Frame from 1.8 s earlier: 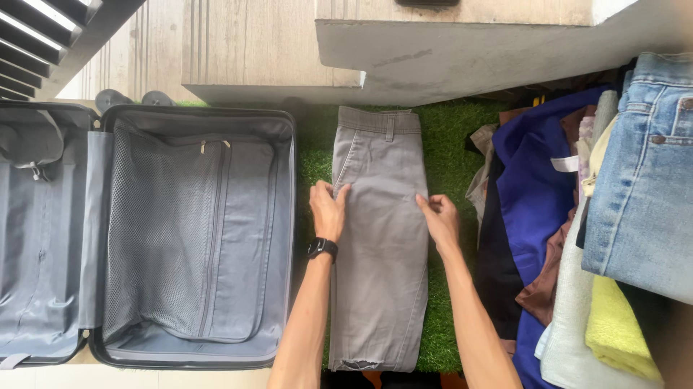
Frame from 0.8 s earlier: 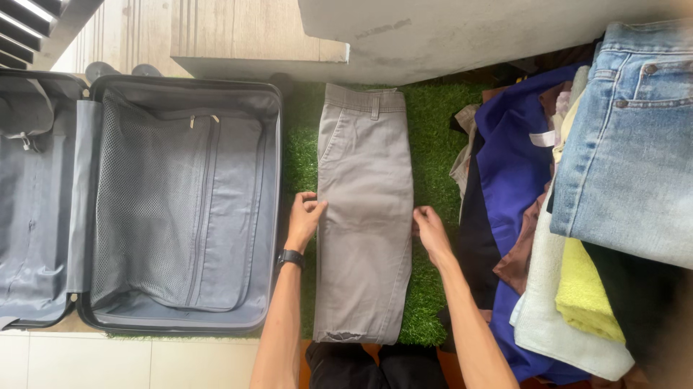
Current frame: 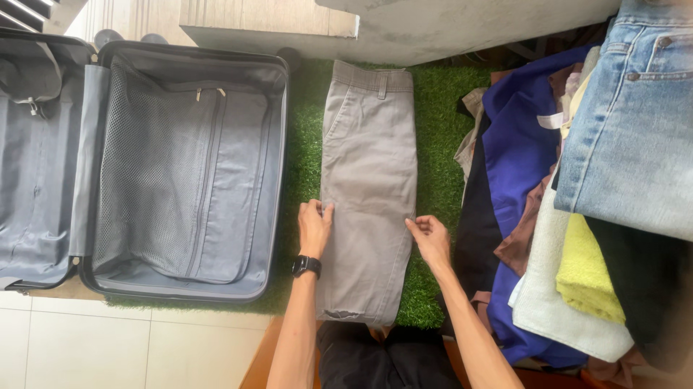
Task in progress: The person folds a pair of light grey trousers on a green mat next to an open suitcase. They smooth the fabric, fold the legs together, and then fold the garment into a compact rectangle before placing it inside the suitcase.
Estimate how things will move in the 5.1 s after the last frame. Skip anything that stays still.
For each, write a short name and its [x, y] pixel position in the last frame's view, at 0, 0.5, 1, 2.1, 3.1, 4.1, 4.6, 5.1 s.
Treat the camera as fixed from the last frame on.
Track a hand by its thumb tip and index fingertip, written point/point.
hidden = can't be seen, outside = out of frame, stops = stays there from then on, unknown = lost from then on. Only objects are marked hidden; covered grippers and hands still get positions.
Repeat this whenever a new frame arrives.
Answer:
light grey trousers: [368, 194] [370, 197] [372, 197] [375, 201] [371, 199] [376, 203] [378, 207] [380, 210]
left hand: [331, 205]/[322, 207] [337, 230]/[324, 224] [329, 259]/[329, 260] [327, 262]/[325, 265] [329, 267]/[320, 266] [340, 300]/[327, 289] [327, 306]/[323, 310] [334, 315]/[335, 319]
right hand: [407, 221]/[415, 222] [401, 242]/[417, 241] [410, 261]/[412, 262] [410, 272]/[405, 282] [397, 286]/[403, 286] [398, 319]/[398, 317] [400, 321]/[399, 319] [415, 313]/[412, 322]

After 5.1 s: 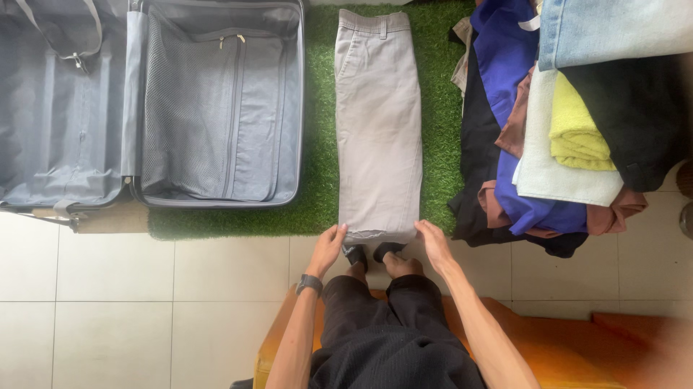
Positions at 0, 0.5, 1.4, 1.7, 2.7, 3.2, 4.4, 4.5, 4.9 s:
light grey trousers: [379, 130] [377, 132] [387, 145] [385, 148] [384, 152] [385, 170] [389, 165] [389, 164] [380, 142]
left hand: [344, 226]/[346, 236] [351, 246]/[341, 239] [358, 258]/[355, 247] [360, 257]/[346, 245] [362, 274]/[361, 269] [362, 290]/[358, 287] [366, 267]/[366, 242] [365, 261]/[365, 241] [362, 226]/[358, 202]
right hand: [417, 222]/[414, 231] [404, 241]/[404, 232] [418, 236]/[416, 227] [406, 258]/[403, 249] [411, 267]/[406, 264] [410, 290]/[404, 289] [431, 266]/[430, 241] [430, 261]/[429, 237] [429, 221]/[433, 202]

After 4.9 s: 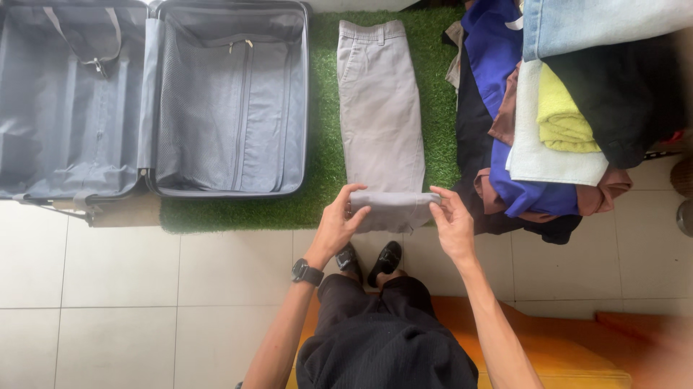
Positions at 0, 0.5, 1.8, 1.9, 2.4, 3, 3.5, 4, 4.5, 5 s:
light grey trousers: [382, 133] [374, 121] [373, 97] [372, 97] [373, 101] [372, 115] [372, 115] [372, 109] stops
left hand: [367, 210]/[363, 188] [355, 183]/[356, 145] [357, 111]/[341, 82] [360, 113]/[340, 78] [350, 106]/[351, 93] [349, 79]/[333, 69] [340, 54]/[334, 59] [342, 62]/[326, 41] [370, 134]/[364, 102] [352, 164]/[334, 152]
right hand: [430, 207]/[433, 188] [422, 190]/[431, 158] [410, 110]/[407, 92] [404, 105]/[405, 87] [404, 99]/[393, 87] [390, 74]/[399, 71] [386, 56]/[391, 66] [389, 46]/[398, 45] [397, 98]/[401, 103] [398, 173]/[405, 175]

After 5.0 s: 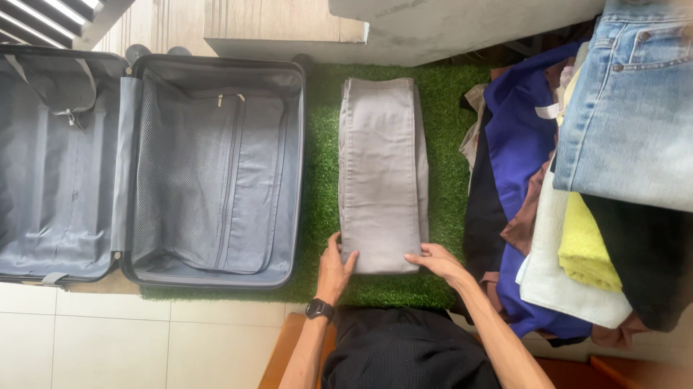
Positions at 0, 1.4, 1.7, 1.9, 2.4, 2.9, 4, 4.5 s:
light grey trousers: [382, 176] [378, 191] [381, 187] [379, 183] [381, 184] [386, 182] [383, 192] [383, 190]
left hand: [356, 253]/[337, 233] [332, 262]/[315, 244] [391, 278]/[386, 244] [391, 280]/[374, 237] [356, 237]/[339, 212] [340, 224]/[339, 223] [352, 203]/[341, 197] [347, 190]/[345, 198]
right hand: [406, 257]/[413, 251] [393, 283]/[402, 286] [400, 266]/[404, 250] [389, 273]/[391, 247] [382, 252]/[376, 233] [344, 200]/[342, 189] [348, 174]/[348, 163] [346, 148]/[349, 140]

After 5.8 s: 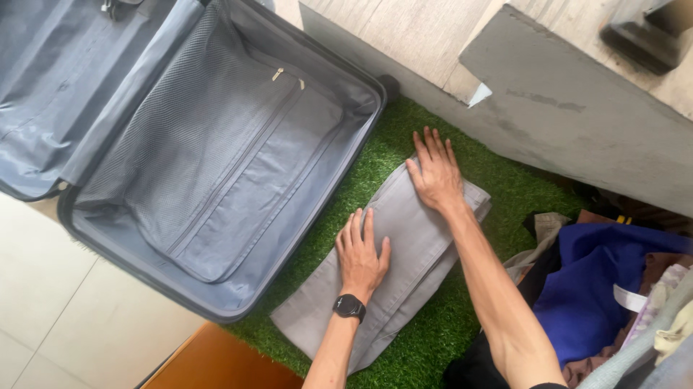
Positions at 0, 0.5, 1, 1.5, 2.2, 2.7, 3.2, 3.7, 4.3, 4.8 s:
light grey trousers: [390, 261] [394, 259] [394, 254] [391, 255] [391, 258] [393, 257] [388, 260] [384, 260] [383, 263] [375, 264]
left hand: [386, 237]/[369, 208] [397, 200]/[387, 196] [386, 192]/[382, 196] [387, 198]/[387, 189] [389, 198]/[386, 188] [390, 198]/[387, 189] [389, 199]/[386, 189] [383, 200]/[381, 190] [412, 191]/[427, 172] [434, 168]/[429, 162]
right hand: [407, 161]/[417, 133] [435, 167]/[442, 154] [423, 153]/[432, 150] [392, 199]/[399, 174] [428, 167]/[437, 156] [422, 153]/[426, 154] [438, 197]/[464, 179] [450, 219]/[482, 207] [466, 197]/[477, 201] [458, 192]/[469, 194]

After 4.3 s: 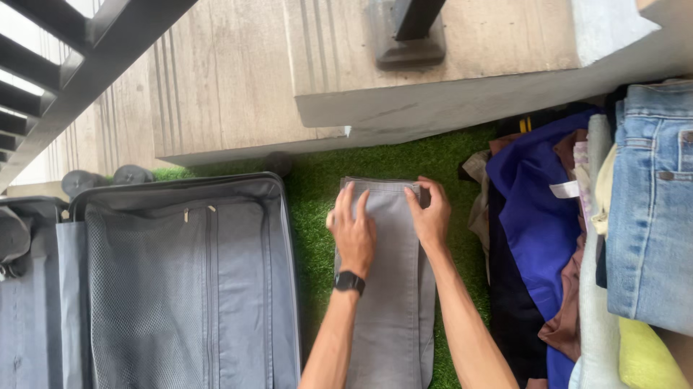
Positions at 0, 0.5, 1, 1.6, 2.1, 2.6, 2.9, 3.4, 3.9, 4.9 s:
left hand: [365, 216]/[364, 194] [368, 183]/[361, 181] [365, 177]/[358, 178] [365, 177]/[355, 169] [405, 188]/[418, 178] [407, 185]/[422, 175] [397, 210]/[410, 187] [401, 231]/[399, 191] [376, 284]/[359, 255] [341, 375]/[332, 372]
right hand: [407, 190]/[418, 185] [400, 187]/[410, 181] [404, 179]/[407, 182] [419, 207]/[433, 183] [405, 226]/[415, 225] [408, 222]/[418, 217] [382, 258]/[395, 233] [368, 358]/[374, 318] [396, 379]/[408, 363] [415, 377]/[420, 372]

